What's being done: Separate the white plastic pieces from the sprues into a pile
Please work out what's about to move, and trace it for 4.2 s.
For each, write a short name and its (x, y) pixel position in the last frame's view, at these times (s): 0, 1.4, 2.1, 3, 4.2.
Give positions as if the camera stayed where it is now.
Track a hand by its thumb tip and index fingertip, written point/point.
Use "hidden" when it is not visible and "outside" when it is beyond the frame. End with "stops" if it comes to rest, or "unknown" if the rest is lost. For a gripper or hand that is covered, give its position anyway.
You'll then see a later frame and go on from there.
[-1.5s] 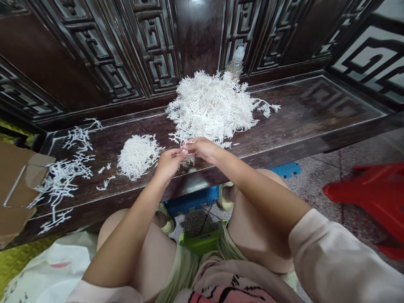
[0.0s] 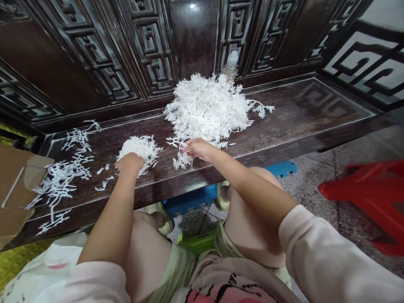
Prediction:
white plastic sprue with branching pieces: (183, 157) (189, 157) (187, 155) (188, 163) (194, 165)
left hand: (144, 156)/(139, 161) (188, 154)/(186, 162) (174, 141)/(175, 149) (170, 144)/(167, 153) (180, 155)/(180, 157)
right hand: (183, 151)/(184, 147) (186, 149)/(187, 144) (186, 135)/(187, 131) (174, 147)/(174, 153) (179, 152)/(179, 158)

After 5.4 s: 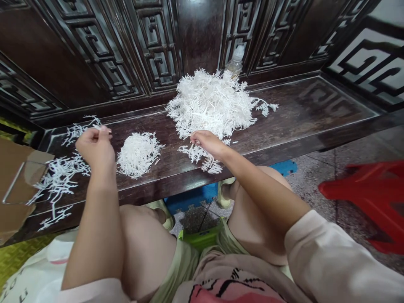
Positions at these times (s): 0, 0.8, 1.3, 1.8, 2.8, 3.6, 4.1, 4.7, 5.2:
white plastic sprue with branching pieces: (201, 157) (185, 162) (195, 150) (195, 151) (194, 161) (187, 165) (191, 162) (199, 158) (197, 162)
left hand: (117, 130)/(119, 136) (150, 144)/(145, 149) (190, 161)/(189, 154) (173, 149)/(175, 146) (178, 150)/(181, 148) (177, 144)/(176, 154) (175, 140)/(172, 152) (145, 147)/(141, 154) (156, 143)/(152, 148)
right hand: (193, 139)/(193, 145) (184, 135)/(181, 138) (202, 117)/(198, 116) unknown

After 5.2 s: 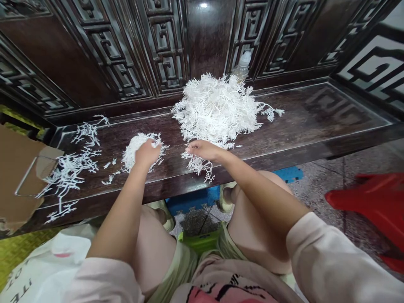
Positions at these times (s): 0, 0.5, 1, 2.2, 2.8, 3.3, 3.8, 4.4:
white plastic sprue with branching pieces: (199, 164) (200, 164) hidden (197, 160) (195, 159) (192, 165) (190, 163) (207, 157)
left hand: (161, 143)/(157, 149) (191, 150)/(188, 159) (168, 140)/(167, 149) (191, 148)/(186, 141) (185, 143)/(184, 147) (177, 145)/(177, 144) (183, 142)/(182, 152) (158, 143)/(158, 147)

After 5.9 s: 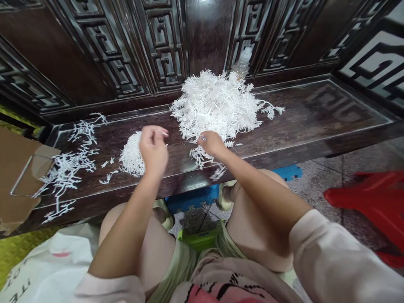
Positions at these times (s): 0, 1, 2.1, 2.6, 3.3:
white plastic sprue with branching pieces: (205, 157) (199, 164) (202, 166) (193, 164) (189, 163)
left hand: (159, 132)/(167, 136) (175, 143)/(176, 148) (164, 134)/(166, 143) (156, 145)/(153, 145) (181, 145)/(179, 151)
right hand: (196, 140)/(196, 144) (185, 150)/(184, 154) (189, 150)/(190, 153) (182, 149)/(179, 151) (182, 148)/(183, 149)

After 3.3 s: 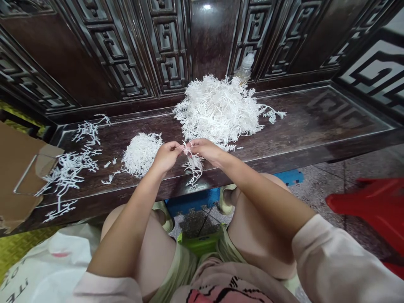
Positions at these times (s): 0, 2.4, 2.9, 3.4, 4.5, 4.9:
white plastic sprue with branching pieces: (193, 165) hidden (235, 246) hidden (198, 151) (195, 157)

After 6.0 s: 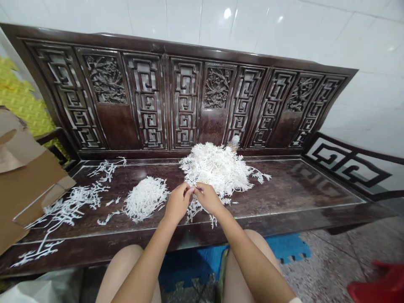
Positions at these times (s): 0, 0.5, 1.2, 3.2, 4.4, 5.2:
left hand: (192, 188)/(191, 194) (188, 191)/(190, 194) (194, 196)/(197, 204) (152, 189)/(149, 184) (193, 191)/(191, 195) (155, 175)/(158, 178)
right hand: (194, 188)/(196, 197) (191, 187)/(192, 195) (201, 184)/(201, 190) (197, 183)/(199, 185) (194, 186)/(194, 189) (198, 188)/(197, 191)

